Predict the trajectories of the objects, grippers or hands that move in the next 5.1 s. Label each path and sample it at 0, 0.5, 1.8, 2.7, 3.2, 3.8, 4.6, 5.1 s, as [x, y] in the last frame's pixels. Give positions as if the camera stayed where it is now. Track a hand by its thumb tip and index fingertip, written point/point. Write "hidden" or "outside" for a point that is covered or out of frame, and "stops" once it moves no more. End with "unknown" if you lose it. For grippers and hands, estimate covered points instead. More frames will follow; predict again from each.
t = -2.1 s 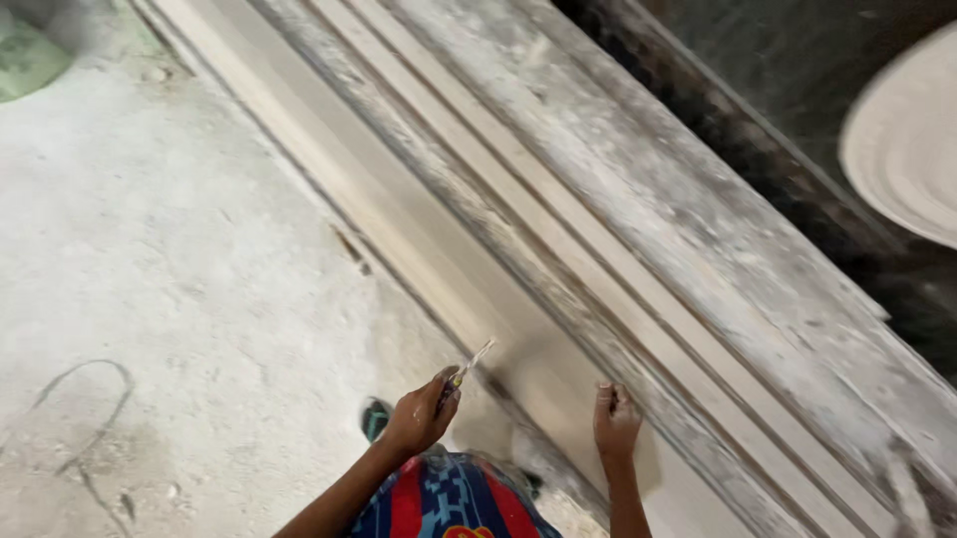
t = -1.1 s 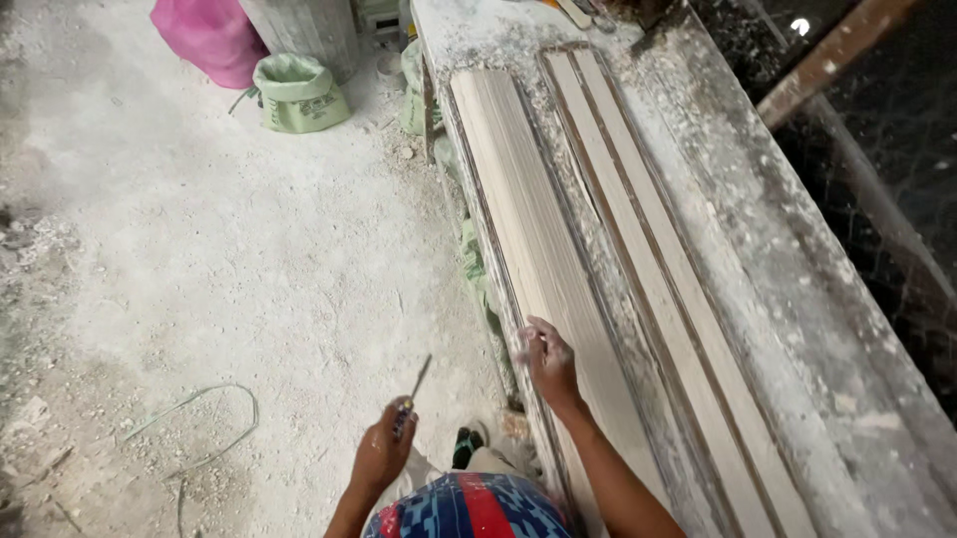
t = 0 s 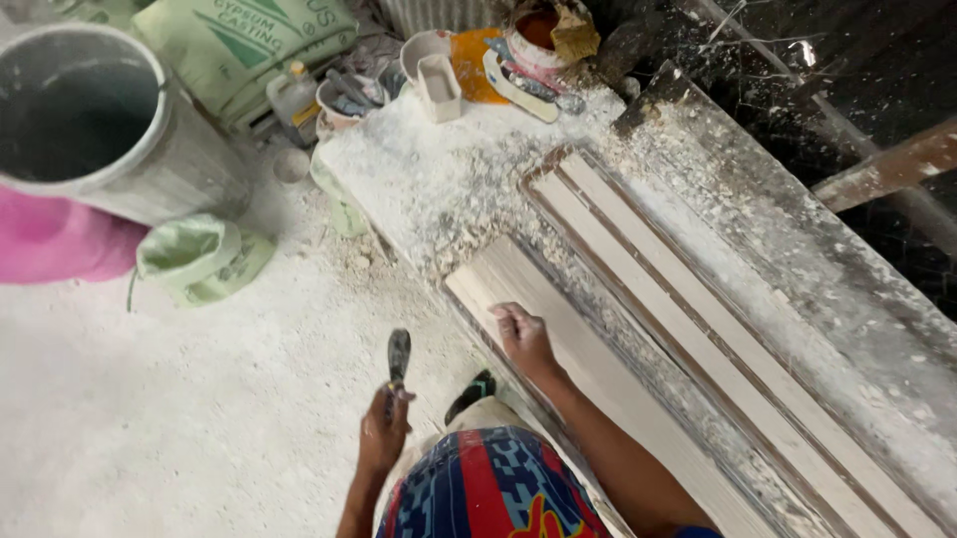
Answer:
putty knife with purple and yellow handle: [395, 375] [411, 233] hidden [519, 209] [514, 167] [516, 172] [508, 145] [508, 145]
left hand: [402, 392]/[402, 385] [407, 259]/[407, 260] [616, 205]/[607, 208] [498, 233]/[487, 220] [489, 254]/[498, 221] [496, 206]/[506, 189] outside outside
right hand: [498, 311]/[491, 307] [483, 290]/[494, 259] [580, 358]/[607, 349] [572, 362]/[598, 359] [553, 316]/[566, 312] [588, 318]/[585, 312] [746, 435]/[736, 421] [777, 459]/[761, 441]

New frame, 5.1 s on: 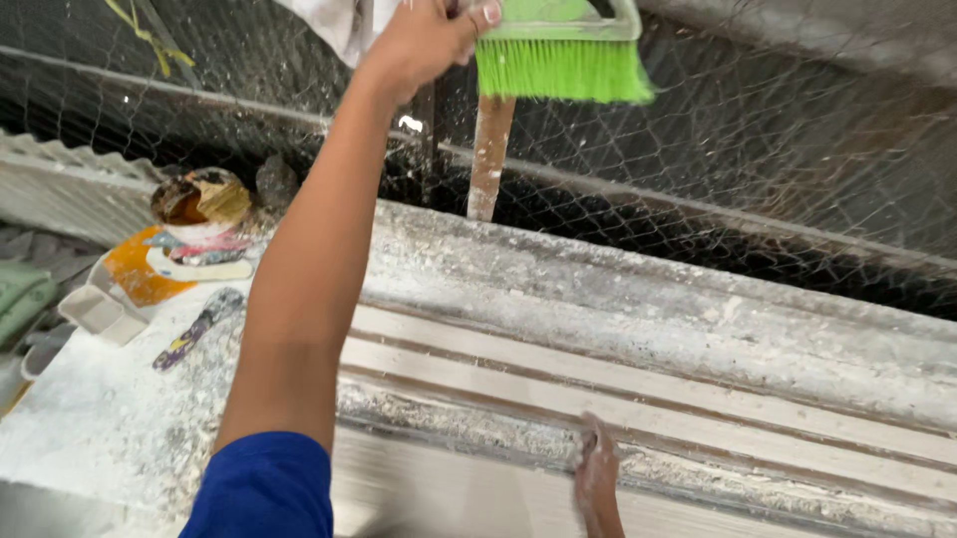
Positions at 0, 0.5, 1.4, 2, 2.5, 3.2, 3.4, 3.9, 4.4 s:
putty knife with purple and yellow handle: [197, 330] [197, 330] [197, 330] [197, 330] [197, 330] [197, 330] [217, 324] [318, 310] [324, 293]
small green hand brush: [556, 33] [481, 439] [363, 315] [302, 277] [298, 276] [412, 400] [460, 395] [486, 434] [491, 444]
left hand: [496, 28]/[490, 25] [456, 464]/[456, 443] [356, 326]/[358, 333] [337, 287]/[335, 278] [306, 273]/[296, 251] [246, 352]/[252, 361] [231, 357]/[226, 339] [342, 340]/[339, 337] [347, 318]/[333, 305]
right hand: [595, 422]/[582, 414] [501, 433]/[493, 424] [477, 454]/[486, 432] [530, 462]/[547, 437] [527, 460]/[546, 440] [436, 388]/[436, 395] [486, 387]/[485, 393] [514, 434]/[513, 438] [520, 448]/[518, 454]

